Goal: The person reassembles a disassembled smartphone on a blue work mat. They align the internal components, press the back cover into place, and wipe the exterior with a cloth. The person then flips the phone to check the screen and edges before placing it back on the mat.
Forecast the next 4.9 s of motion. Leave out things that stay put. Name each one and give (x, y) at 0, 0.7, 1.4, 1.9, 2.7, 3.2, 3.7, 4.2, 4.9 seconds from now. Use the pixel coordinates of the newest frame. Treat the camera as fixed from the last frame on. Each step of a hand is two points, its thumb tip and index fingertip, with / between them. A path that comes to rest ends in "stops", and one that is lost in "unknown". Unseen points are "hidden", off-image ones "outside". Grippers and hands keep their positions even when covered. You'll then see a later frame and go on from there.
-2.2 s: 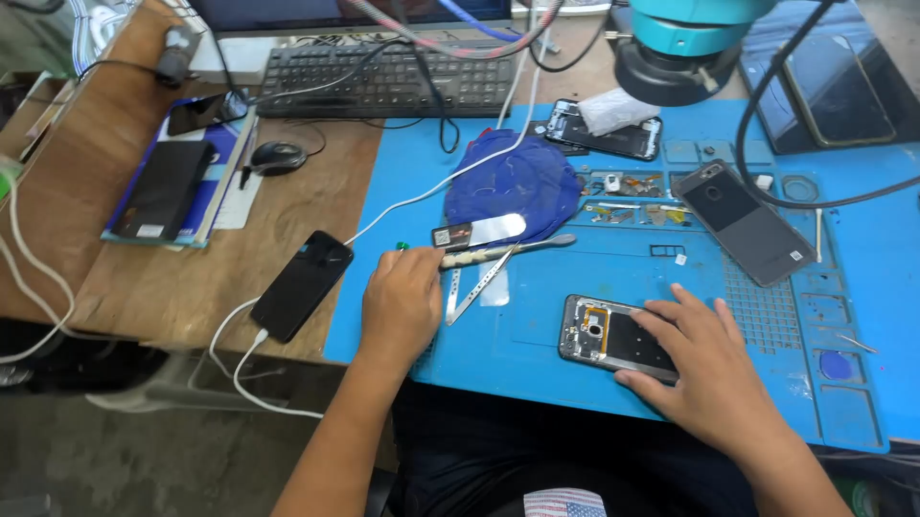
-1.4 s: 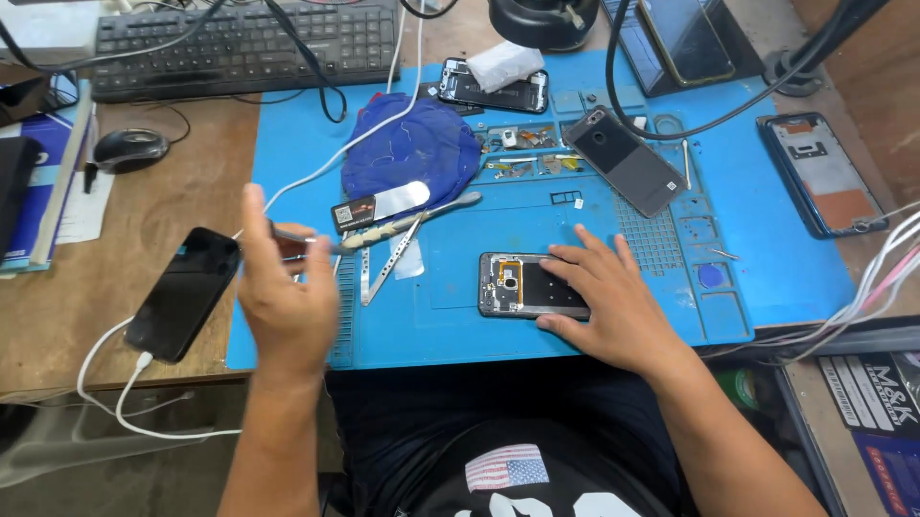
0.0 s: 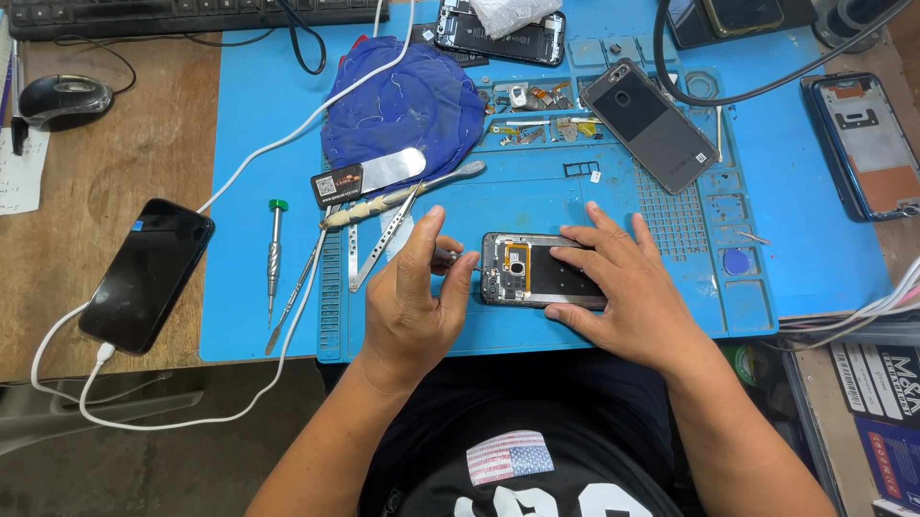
dark-handled precision screwdriver: (450, 257) (476, 254) (477, 259) (470, 261) (493, 259) (490, 260) (458, 278) (461, 283) (465, 290)
left hand: (467, 257)/(437, 209) (507, 255)/(478, 193) (505, 266)/(478, 196) (486, 263)/(462, 209) (511, 259)/(500, 195) (509, 268)/(484, 209) (470, 278)/(449, 229) (485, 302)/(525, 261) (489, 301)/(465, 239)
right hand: (547, 309)/(553, 254) (543, 313)/(553, 258) (509, 317)/(506, 281) (530, 286)/(536, 287) (539, 285)/(537, 256) (539, 284)/(547, 240) (541, 284)/(551, 240) (546, 282)/(550, 243) (546, 241)/(528, 223)

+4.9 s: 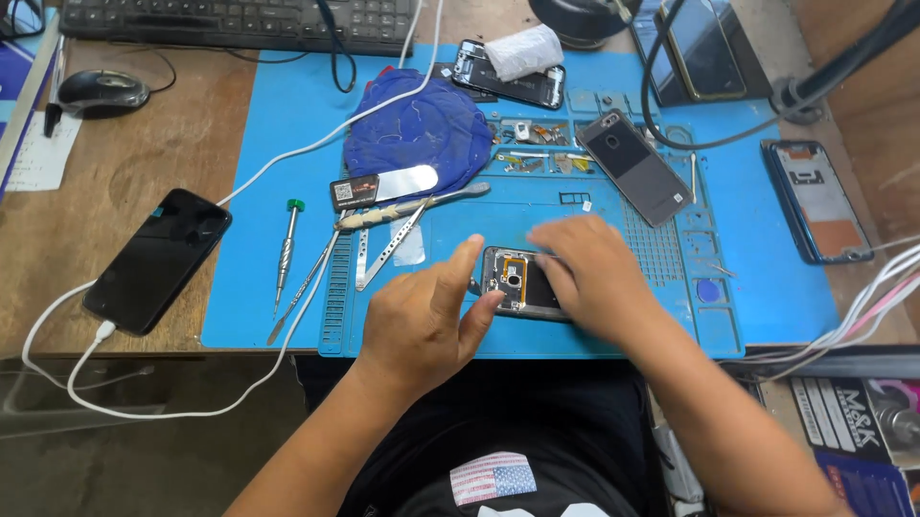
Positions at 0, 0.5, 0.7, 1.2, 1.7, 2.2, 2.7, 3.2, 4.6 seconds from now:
opened smartphone with exposed internals: (548, 286) (550, 286) (550, 284) (551, 286) (553, 284) (554, 285) (557, 283) (559, 282) (568, 289)
dark-handled precision screwdriver: (473, 286) (479, 278) (476, 275) (478, 281) (487, 283) (497, 284) (496, 284) (503, 287) (514, 299)
left hand: (493, 298)/(477, 239) (489, 281)/(488, 224) (484, 277)/(486, 225) (489, 286)/(482, 232) (495, 300)/(518, 248) (517, 304)/(501, 235) (516, 312)/(505, 239) (525, 297)/(506, 252) (520, 313)/(533, 250)
right hand: (542, 258)/(526, 240) (521, 316)/(523, 295) (522, 316)/(524, 295) (526, 313)/(530, 312) (526, 314)/(529, 312) (526, 315)/(528, 314) (526, 316)/(528, 313) (531, 315)/(530, 311) (543, 219)/(543, 218)

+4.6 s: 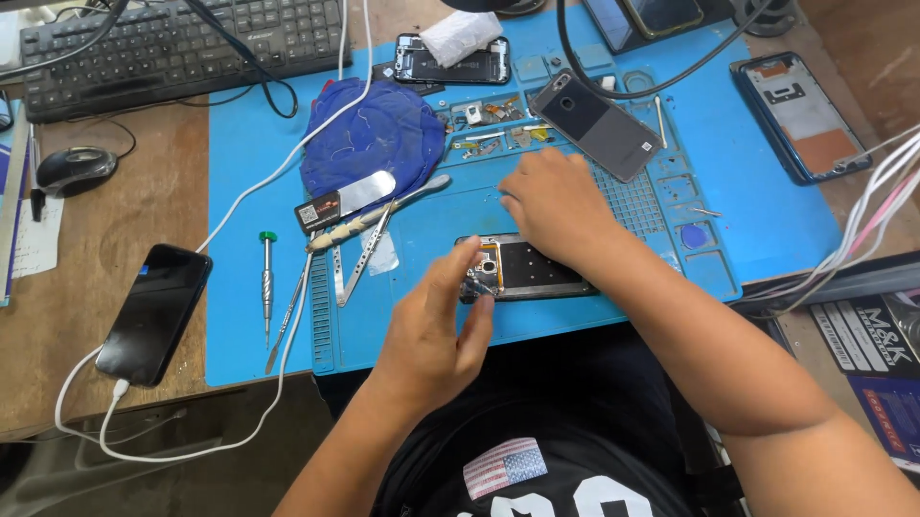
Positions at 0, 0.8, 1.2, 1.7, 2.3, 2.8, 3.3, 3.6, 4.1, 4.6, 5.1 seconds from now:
opened smartphone with exposed internals: (526, 267) (527, 265) (530, 267) (525, 270) (519, 235) (536, 275) (533, 273) stops
dark-handled precision screwdriver: (474, 287) (474, 288) (426, 262) (408, 260) (388, 257) (441, 231) (446, 231) (455, 226) (471, 216) (467, 231) (455, 226)
left hand: (487, 299)/(480, 237) (494, 285)/(485, 216) (444, 265)/(404, 225) (428, 271)/(413, 244) (402, 260)/(366, 214) (454, 237)/(420, 181) (457, 237)/(430, 180) (473, 233)/(475, 174) (495, 206)/(477, 160) (490, 221)/(463, 168) (479, 231)/(452, 160)
right hand: (509, 198)/(511, 196) (507, 295)/(508, 282) (507, 250)/(509, 246) (498, 292)/(480, 224) (566, 229)/(570, 160) (568, 270)/(591, 224) (557, 270)/(574, 229) (496, 306)/(495, 263) (480, 308)/(486, 264) (488, 307)/(489, 270) (493, 246)/(480, 246)

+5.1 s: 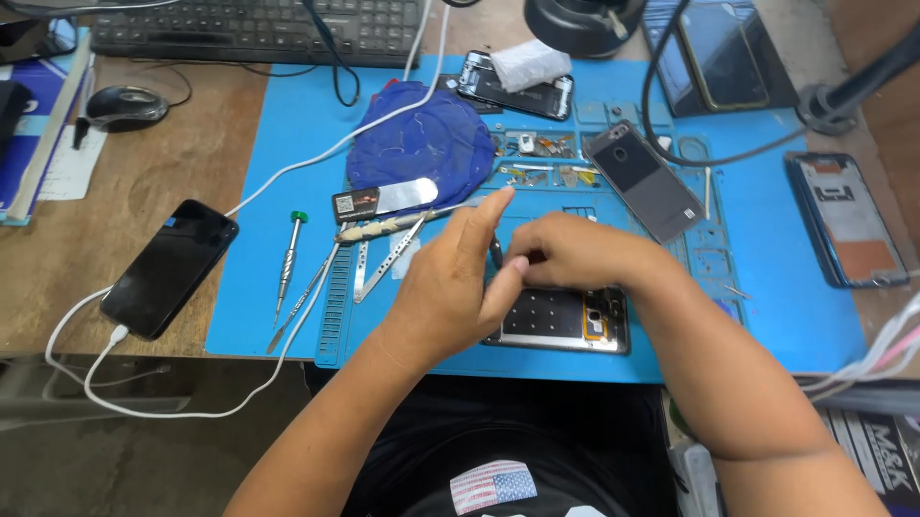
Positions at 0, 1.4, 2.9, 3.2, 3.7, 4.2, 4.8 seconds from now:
dark-handled precision screwdriver: (496, 253) (475, 264) (487, 252) (472, 252) (491, 275) (486, 269) (492, 273)
left hand: (518, 263)/(510, 189) (488, 264)/(474, 216) (490, 258)/(497, 190) (484, 252)/(468, 198) (490, 287)/(503, 231) (515, 276)/(488, 210) (515, 292)/(496, 215)
right hand: (521, 278)/(508, 274) (527, 226)/(536, 231) (507, 289)/(499, 281) (504, 266)/(503, 270) (513, 288)/(501, 285) (518, 300)/(506, 297) (514, 300)/(498, 299)

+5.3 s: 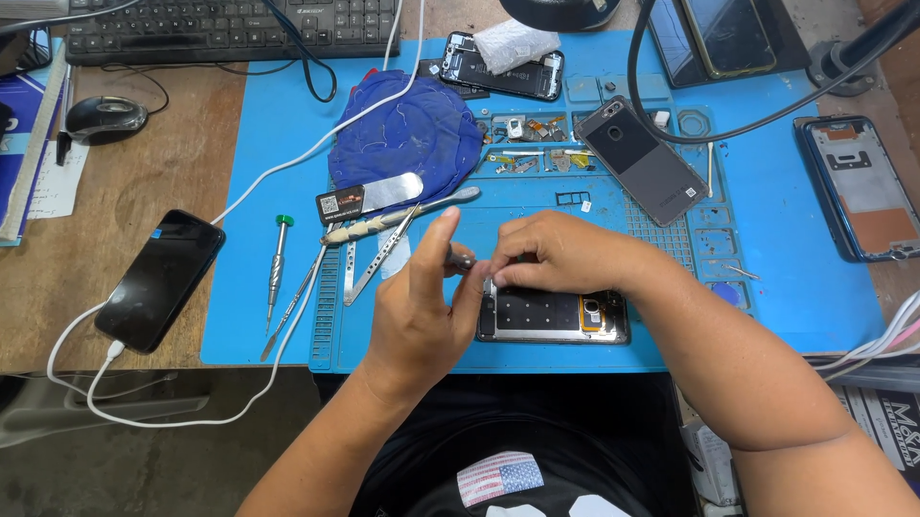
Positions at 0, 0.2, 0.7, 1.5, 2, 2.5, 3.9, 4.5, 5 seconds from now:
dark-handled precision screwdriver: (461, 263) (464, 269) (465, 273) (479, 274) (488, 275) hidden (456, 296) (477, 300) (474, 303)
left hand: (475, 266)/(452, 208) (477, 274)/(458, 217) (477, 280)/(464, 226) (487, 296)/(512, 247) (509, 268)/(506, 226) (506, 272)/(508, 227) (474, 301)/(446, 251) (488, 309)/(483, 259) (488, 310)/(469, 272)
right hand: (494, 280)/(493, 284) (508, 232)/(509, 234) (507, 292)/(497, 290) (505, 293)/(491, 292) (510, 293)/(501, 300) (512, 287)/(497, 294) (494, 265)/(487, 262) (497, 283)/(492, 283) (484, 291)/(496, 291)

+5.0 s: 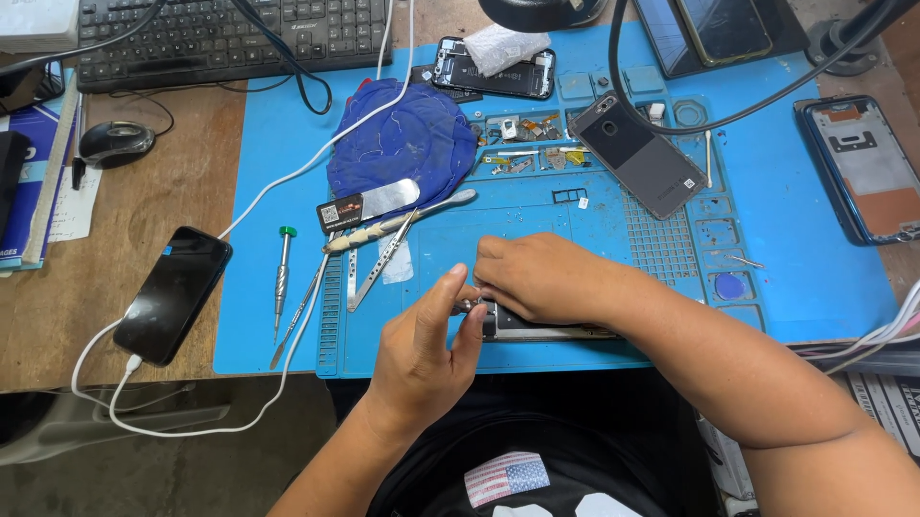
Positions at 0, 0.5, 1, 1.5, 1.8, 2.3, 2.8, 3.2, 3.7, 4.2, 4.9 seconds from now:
opened smartphone with exposed internals: (552, 307) (552, 306) (552, 306) (552, 306) (546, 306) (544, 309) (545, 311) (540, 312) (535, 318) (535, 318) (544, 314)
dark-handled precision screwdriver: (466, 304) (465, 301) (474, 297) (474, 295) (475, 293) (470, 295) (469, 293) (446, 317) (449, 321) (459, 329) (476, 341)
left hand: (482, 311)/(458, 275) (475, 307)/(461, 265) (495, 298)/(476, 255) (506, 290)/(518, 248) (494, 299)/(479, 232) (482, 294)/(468, 232) (484, 295)/(471, 239) (462, 323)/(444, 270) (464, 324)/(450, 277) (481, 329)/(494, 277) (508, 371)/(481, 276)
right hand: (480, 291)/(493, 291) (523, 206)/(532, 211) (518, 211)/(519, 215) (519, 227)/(522, 229) (498, 336)/(501, 319) (497, 336)/(506, 317) (497, 331)/(503, 306) (513, 311)/(509, 307) (526, 240)/(525, 238) (513, 283)/(511, 280) (489, 340)/(491, 319)

